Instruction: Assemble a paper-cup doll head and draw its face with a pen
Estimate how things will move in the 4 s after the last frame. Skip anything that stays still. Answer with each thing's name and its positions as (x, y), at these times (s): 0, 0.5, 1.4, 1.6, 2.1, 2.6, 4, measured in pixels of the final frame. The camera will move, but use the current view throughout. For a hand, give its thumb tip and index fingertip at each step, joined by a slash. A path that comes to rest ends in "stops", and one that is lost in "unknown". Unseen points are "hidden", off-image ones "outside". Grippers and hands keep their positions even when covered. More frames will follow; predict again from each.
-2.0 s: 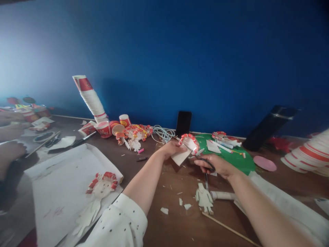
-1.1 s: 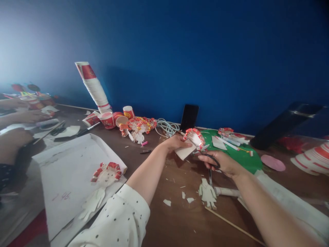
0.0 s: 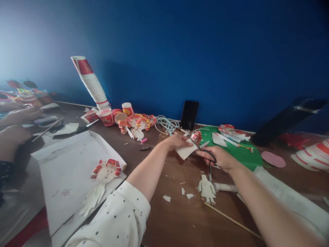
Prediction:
black-handled scissors: (202, 150) (202, 146) (204, 147) (204, 147) (204, 148) (203, 147) (221, 142)
white paper square: (186, 150) (185, 146) (191, 147) (190, 146) (187, 147) (188, 144) (198, 158)
left hand: (193, 145)/(192, 145) (192, 140)/(190, 140) (196, 138)/(193, 139) (193, 137)/(191, 137) (191, 136)/(189, 137) (191, 132)/(188, 134) (191, 162)/(189, 160)
right hand: (197, 152)/(199, 158) (196, 147)/(196, 143) (194, 150)/(195, 145) (193, 150)/(195, 144) (194, 152)/(194, 145) (194, 151)/(196, 143) (211, 139)/(212, 137)

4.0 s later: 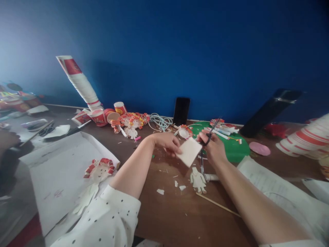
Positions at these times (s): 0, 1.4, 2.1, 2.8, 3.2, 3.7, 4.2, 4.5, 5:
paper-cup doll head with red fringe: (184, 133) (182, 132) (175, 148) stops
black-handled scissors: (210, 135) (205, 137) (216, 139) (209, 147) (212, 145) stops
white paper square: (189, 152) (183, 174) stops
silver and black pen: (202, 167) (202, 167) (202, 167) (202, 167) (202, 167) (203, 165) (207, 143) (223, 128) (201, 147)
left hand: (182, 156)/(180, 153) (181, 139)/(182, 139) (175, 154)/(177, 155) (168, 155)/(165, 161) (171, 160)/(170, 166) (170, 164)/(174, 160) (169, 164)/(174, 153) stops
right hand: (200, 132)/(203, 131) (196, 135)/(198, 131) (212, 144)/(220, 141) (214, 148)/(215, 148) unknown

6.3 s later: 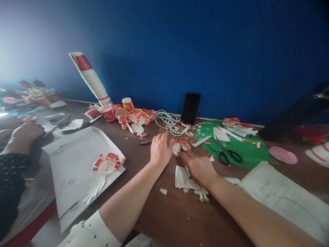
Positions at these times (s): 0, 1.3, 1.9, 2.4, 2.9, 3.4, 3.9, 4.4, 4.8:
silver and black pen: (186, 165) (212, 153) (211, 153) (211, 149) (212, 145) (201, 152) (195, 158) stops
left hand: (171, 140)/(169, 133) (182, 158)/(182, 155) (182, 156)/(184, 147) (181, 157)/(182, 150) (178, 154)/(180, 149) (180, 156)/(182, 151) (180, 157)/(182, 155) stops
right hand: (187, 160)/(180, 155) (203, 144)/(200, 132) (200, 145)/(198, 133) (200, 143)/(197, 134) (199, 142)/(198, 138) (193, 149)/(190, 142) (189, 154)/(185, 147) stops

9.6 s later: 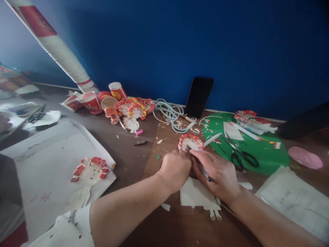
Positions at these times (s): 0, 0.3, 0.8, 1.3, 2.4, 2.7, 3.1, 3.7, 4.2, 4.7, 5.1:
silver and black pen: (200, 165) (200, 166) (200, 166) (207, 160) (214, 144) (225, 146) (215, 167) (207, 170) stops
right hand: (195, 162)/(191, 152) (195, 162)/(191, 152) (195, 162)/(191, 152) (200, 158)/(196, 143) (197, 142)/(197, 138) (204, 142)/(206, 139) (204, 159)/(199, 149) (199, 161)/(192, 150) stops

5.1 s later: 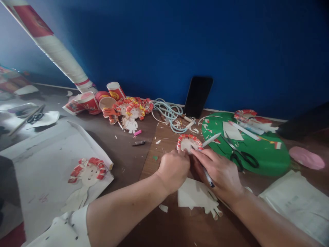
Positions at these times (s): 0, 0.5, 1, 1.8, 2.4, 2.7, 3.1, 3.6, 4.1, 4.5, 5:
paper-cup doll head with red fringe: (189, 143) (189, 144) (189, 144) (189, 144) (189, 144) (189, 145) (189, 144) (189, 145) (190, 145) (190, 144) (195, 146)
silver and black pen: (204, 169) (204, 170) (204, 169) (203, 169) (204, 169) (201, 175) (203, 176) (217, 165) (221, 149) (217, 150) (221, 145)
right hand: (199, 162)/(191, 149) (198, 161)/(192, 149) (197, 161)/(191, 149) (197, 161)/(191, 149) (198, 161)/(192, 149) (193, 164)/(188, 153) (193, 165)/(188, 155) (205, 154)/(199, 141) (209, 142)/(207, 133) (207, 144)/(205, 135) (208, 142)/(211, 133)

